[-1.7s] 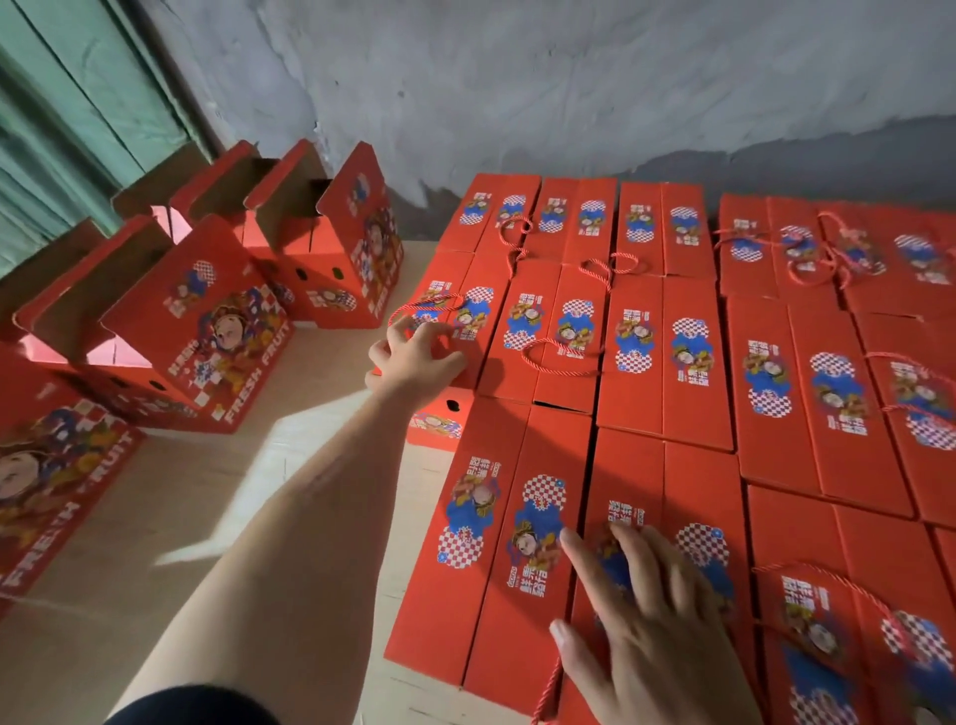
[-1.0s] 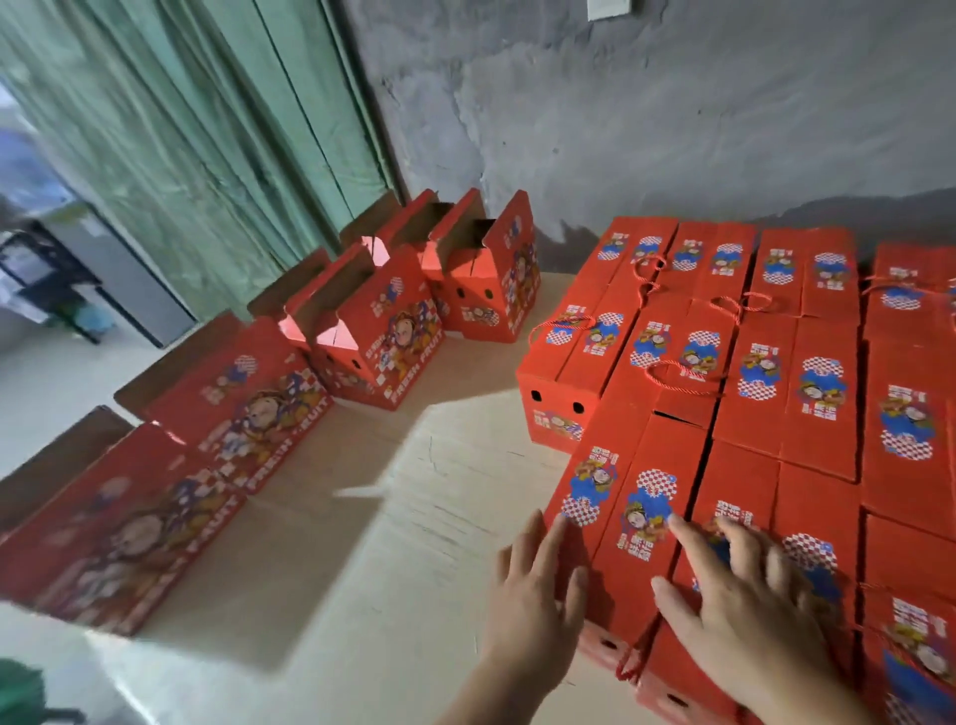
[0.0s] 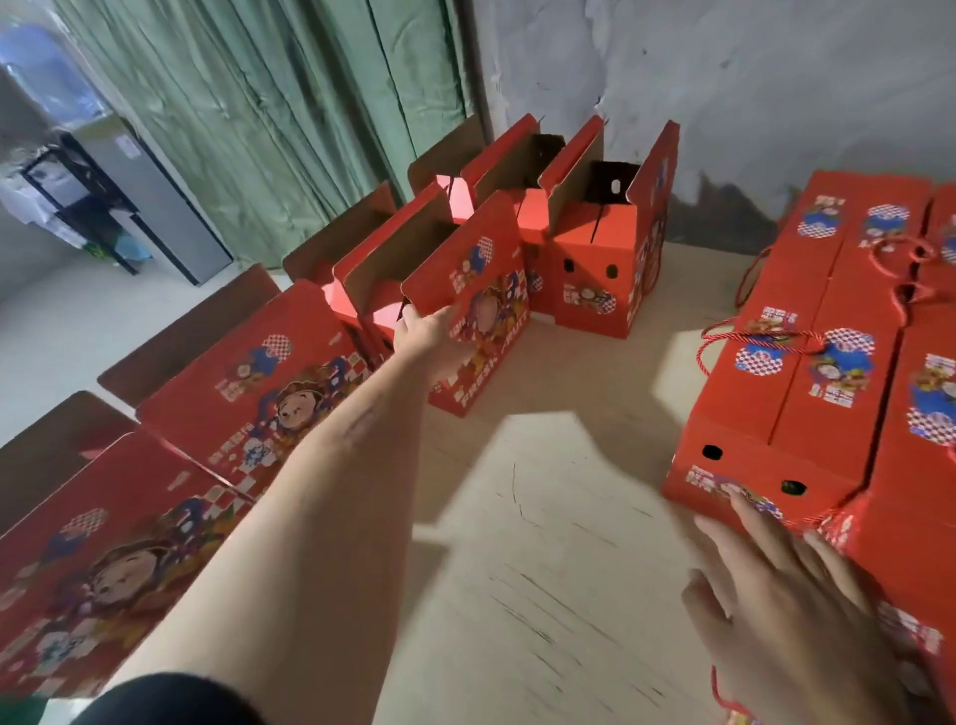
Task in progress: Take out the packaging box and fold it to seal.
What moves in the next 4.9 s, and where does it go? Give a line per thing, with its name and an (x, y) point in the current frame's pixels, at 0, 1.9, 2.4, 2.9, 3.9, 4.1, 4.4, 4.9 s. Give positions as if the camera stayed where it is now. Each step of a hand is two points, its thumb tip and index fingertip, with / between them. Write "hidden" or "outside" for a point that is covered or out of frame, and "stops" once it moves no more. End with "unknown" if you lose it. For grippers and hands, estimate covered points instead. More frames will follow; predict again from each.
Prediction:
red fruit gift box with rope handles: (451, 306) hidden outside hidden outside outside outside outside

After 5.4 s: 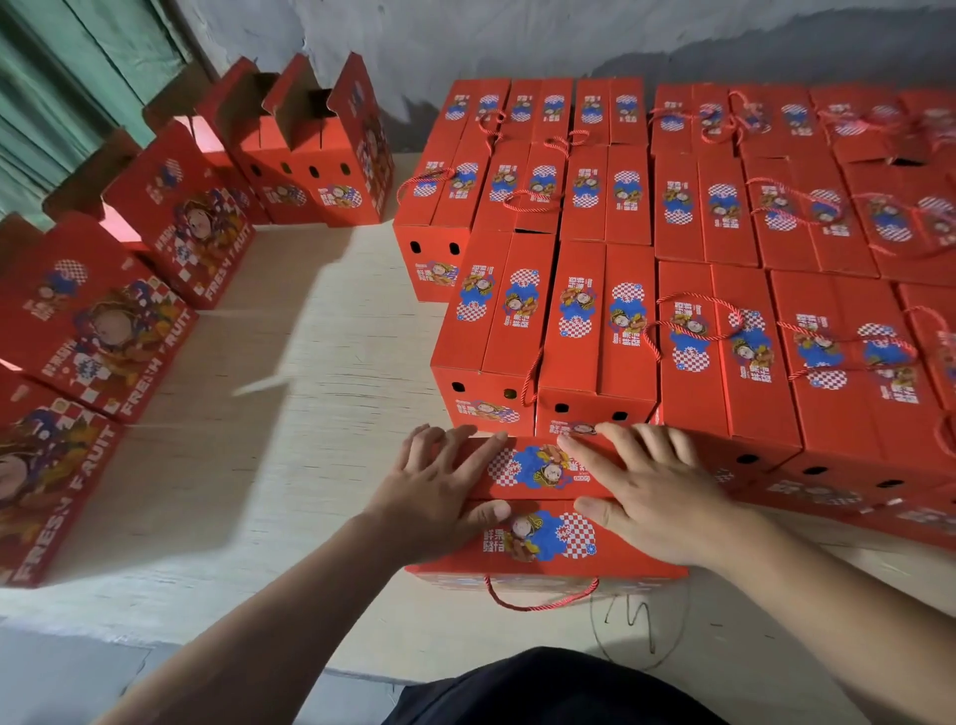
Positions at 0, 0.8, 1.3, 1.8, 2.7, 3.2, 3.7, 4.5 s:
red fruit gift box with rope handles: (544, 511) (546, 513) (542, 507) (544, 503) (543, 494) (531, 537) (416, 499) (396, 372)
left hand: (505, 499)/(499, 429) (387, 523)/(393, 540) (497, 560)/(495, 557) (488, 503)/(541, 504) (520, 570)/(532, 585) (408, 414)/(474, 416) (366, 563)/(345, 536) (346, 379)/(339, 371)
right hand: (582, 494)/(569, 430) (587, 436)/(613, 448) (531, 422)/(507, 417) (538, 639)/(521, 606) (514, 572)/(502, 551) (466, 441)/(449, 395) (310, 416)/(288, 415) (491, 355)/(497, 312)

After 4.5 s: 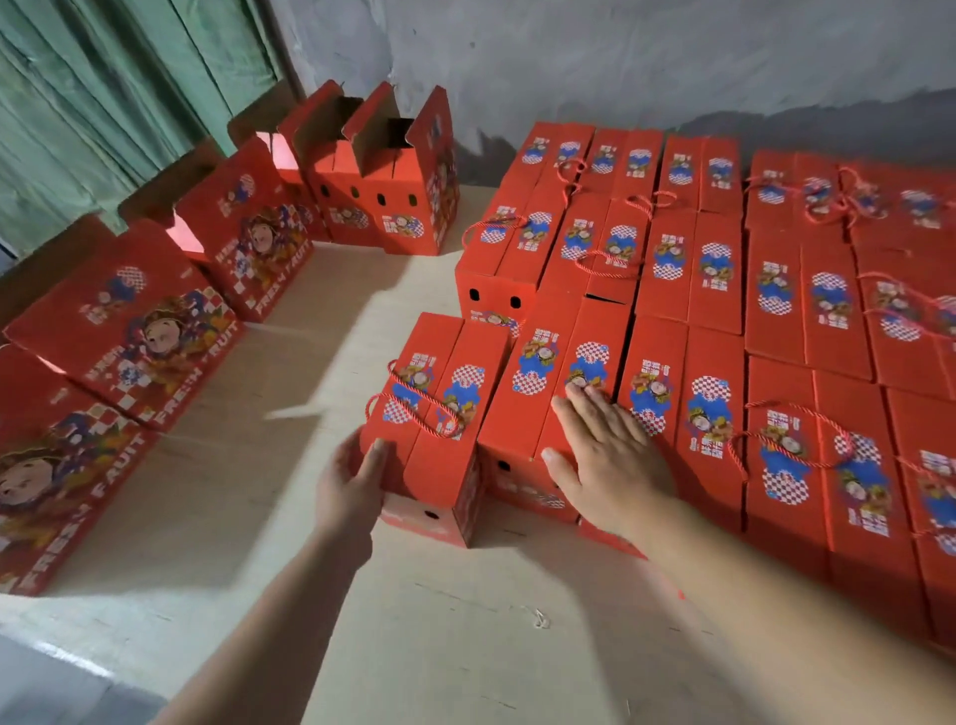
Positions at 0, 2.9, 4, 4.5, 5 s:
red fruit gift box with rope handles: (435, 423) (456, 366) stops
red fruit gift box with rope handles: (406, 179) hidden (242, 418) outside outside

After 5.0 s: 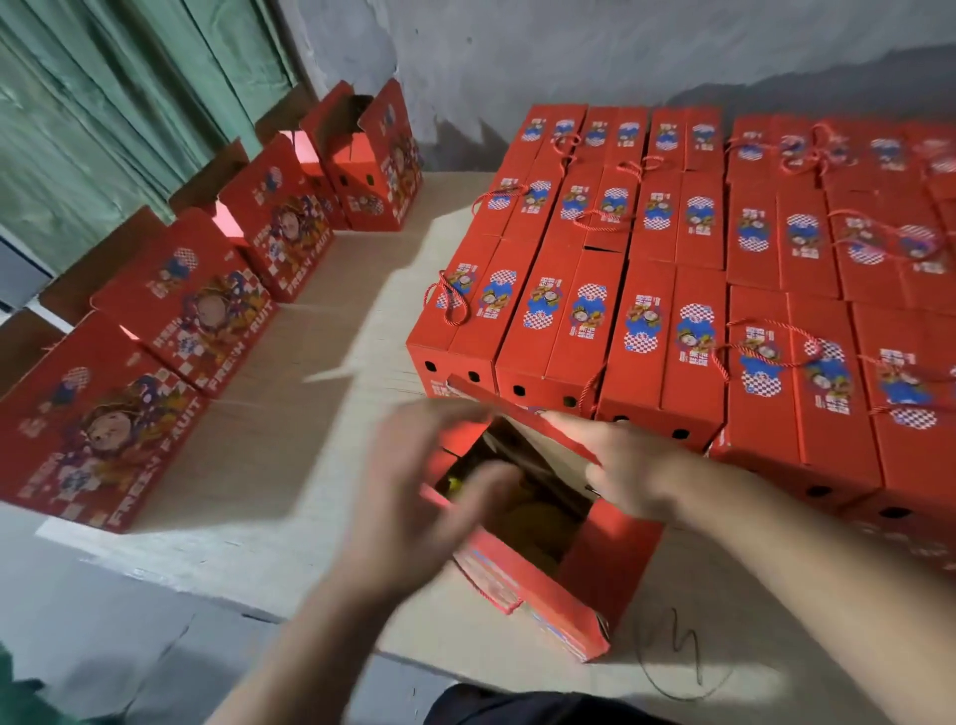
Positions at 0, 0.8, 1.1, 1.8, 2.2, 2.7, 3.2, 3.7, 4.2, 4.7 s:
red fruit gift box with rope handles: (538, 531) (607, 558) (603, 563) (604, 564) (598, 560) (591, 561) (595, 560) (606, 556) stops
left hand: (473, 393)/(453, 335) (499, 510)/(475, 504) (504, 539)/(489, 518) (504, 525)/(479, 511) (534, 529)/(517, 467) (547, 530)/(546, 458) (554, 528)/(549, 461) (528, 555)/(486, 517) (551, 549)/(541, 519) (564, 529)/(538, 535)
right hand: (586, 456)/(540, 396) (595, 490)/(587, 451) (593, 545)/(580, 475) (584, 529)/(563, 464) (587, 535)/(565, 474) (592, 537)/(560, 483) (593, 535)/(564, 480) (652, 513)/(661, 445) (691, 574)/(721, 527) (660, 537)/(687, 559)

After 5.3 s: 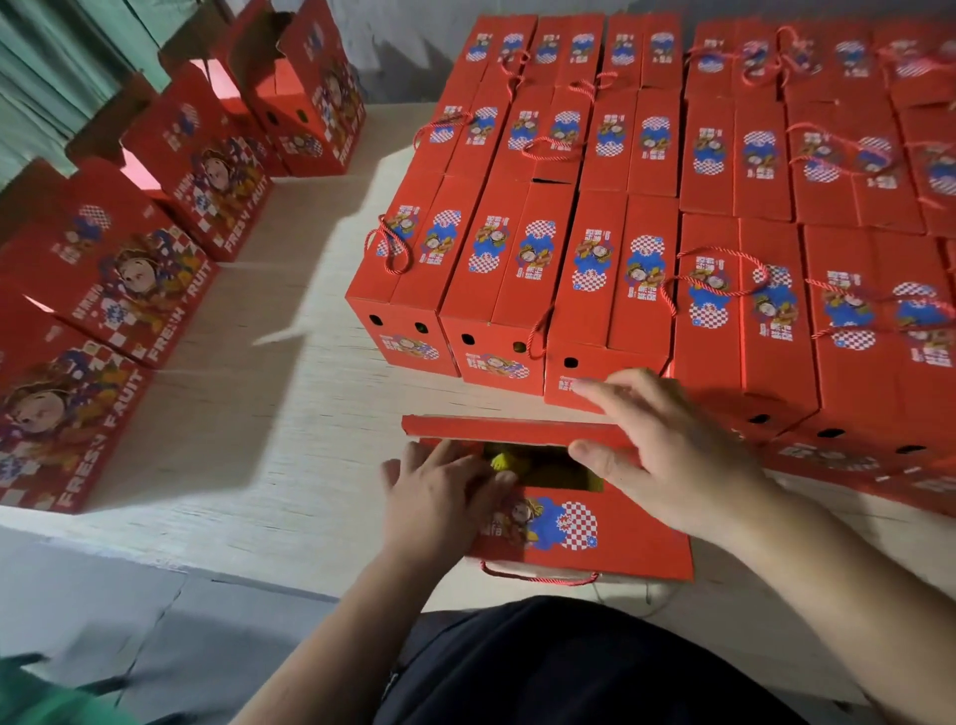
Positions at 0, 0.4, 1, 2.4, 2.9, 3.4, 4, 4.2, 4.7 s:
red fruit gift box with rope handles: (553, 505) (549, 498) (549, 501) (546, 492) (524, 514) (456, 497) (287, 415) (259, 401) (270, 368)
left hand: (505, 471)/(485, 473) (463, 484)/(438, 475) (488, 493)/(478, 408) (461, 451)/(481, 419) (419, 396)/(426, 358) (470, 535)/(429, 490) (279, 443)/(234, 407) (345, 476)/(244, 414) (304, 465)/(246, 388)
right hand: (579, 433)/(579, 381) (565, 478)/(541, 408) (562, 496)/(543, 426) (473, 541)/(464, 451) (483, 409)/(463, 434) (325, 383)/(353, 312) (199, 333)/(188, 326) (237, 331)/(225, 299) (414, 294)/(420, 254)

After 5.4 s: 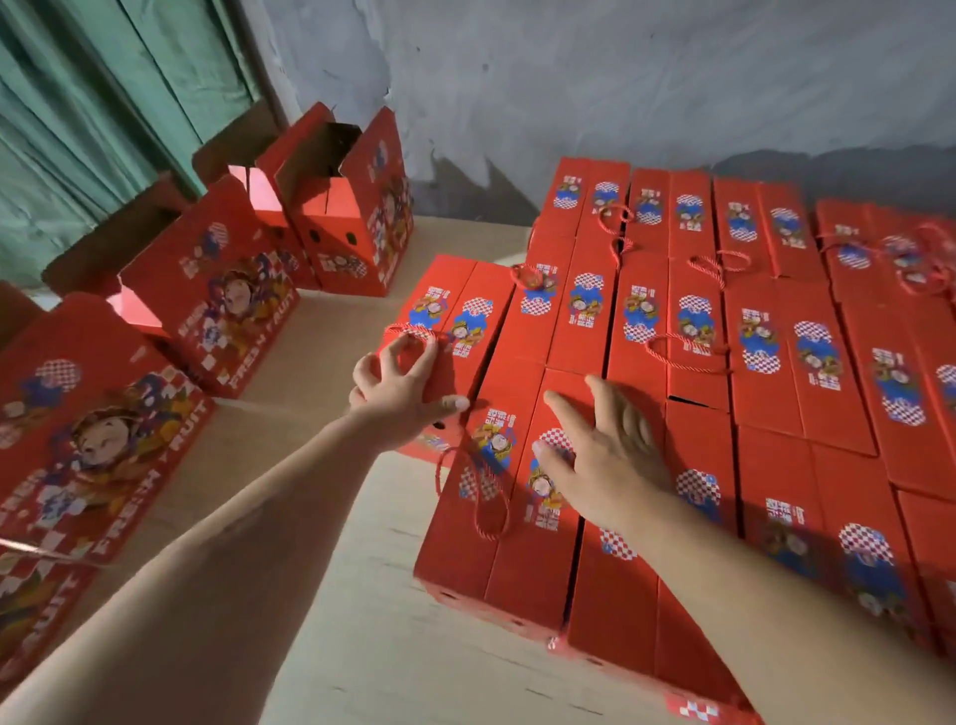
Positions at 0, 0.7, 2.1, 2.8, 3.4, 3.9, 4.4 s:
red fruit gift box with rope handles: (448, 341) (493, 237) stops
red fruit gift box with rope handles: (82, 426) (82, 426) (82, 426) (37, 434) (209, 495) outside outside
left hand: (470, 397)/(437, 339) (516, 252)/(505, 229) (355, 533)/(362, 499) (5, 452)/(18, 368) (260, 519)/(240, 563) outside outside
right hand: (542, 440)/(554, 391) (535, 464)/(544, 399) (406, 533)/(416, 490) (423, 539)/(429, 504) (396, 548)/(407, 490) outside outside/(607, 699)

